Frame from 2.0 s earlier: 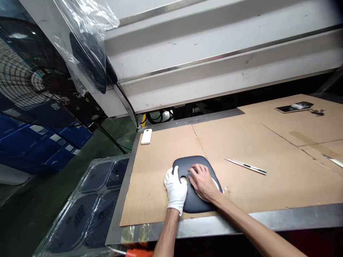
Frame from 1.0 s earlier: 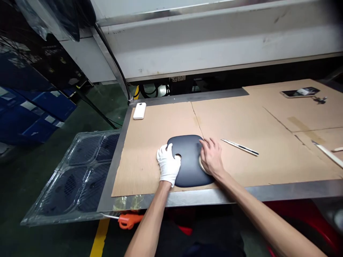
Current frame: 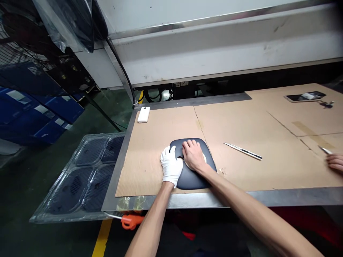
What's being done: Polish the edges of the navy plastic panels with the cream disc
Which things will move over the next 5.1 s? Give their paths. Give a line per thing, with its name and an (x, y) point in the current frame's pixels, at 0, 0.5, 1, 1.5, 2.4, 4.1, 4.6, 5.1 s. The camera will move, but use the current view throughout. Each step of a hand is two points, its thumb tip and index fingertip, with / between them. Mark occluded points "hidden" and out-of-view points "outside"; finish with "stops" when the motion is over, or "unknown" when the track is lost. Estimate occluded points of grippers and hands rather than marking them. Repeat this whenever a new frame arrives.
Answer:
navy plastic panel: (192, 163) (192, 164) (194, 165) (192, 167) (193, 166) (194, 166) outside outside
cream polishing disc: (196, 161) (199, 153) (204, 146) (205, 156) (186, 145) (224, 165) (233, 179) hidden
left hand: (179, 158)/(176, 147) (180, 158)/(175, 148) (179, 160)/(174, 147) (178, 159)/(174, 146) (178, 159)/(169, 145) (176, 155)/(170, 151) outside outside
right hand: (188, 148)/(187, 148) (197, 146)/(194, 145) (196, 137)/(194, 137) (190, 142)/(188, 141) (176, 138)/(174, 135) (219, 152)/(213, 144) (208, 190)/(200, 184) (149, 240)/(151, 220)

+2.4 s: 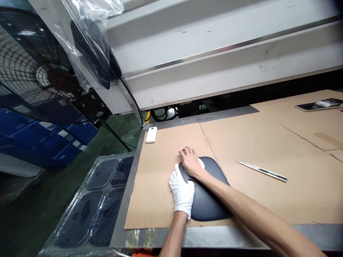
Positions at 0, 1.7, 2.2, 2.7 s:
navy plastic panel: (206, 189) (208, 190) outside outside
cream polishing disc: (197, 166) (242, 188) (256, 210) hidden
left hand: (189, 181)/(179, 166) (186, 177)/(181, 173) outside outside
right hand: (186, 157)/(183, 154) (234, 172)/(227, 164) (228, 223)/(218, 215) outside

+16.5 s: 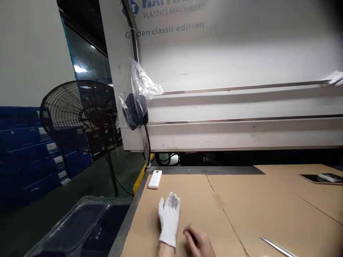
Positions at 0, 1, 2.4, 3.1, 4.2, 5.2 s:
left hand: (164, 198)/(169, 194) (161, 198)/(166, 192) (171, 196)/(177, 191) (170, 197)/(176, 191) (174, 195)/(179, 191) (175, 194)/(179, 191)
right hand: (186, 234)/(185, 242) (193, 225)/(189, 230) (197, 221)/(207, 229) (197, 187)/(200, 182) (204, 226)/(201, 227) (218, 214)/(216, 203)

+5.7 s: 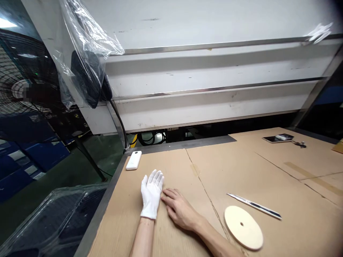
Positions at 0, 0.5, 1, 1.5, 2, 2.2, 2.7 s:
right hand: (169, 208)/(157, 198) (200, 188)/(195, 194) (193, 184)/(192, 187) (197, 176)/(195, 177) (191, 182)/(190, 185) (195, 177)/(194, 180) (201, 177)/(198, 172)

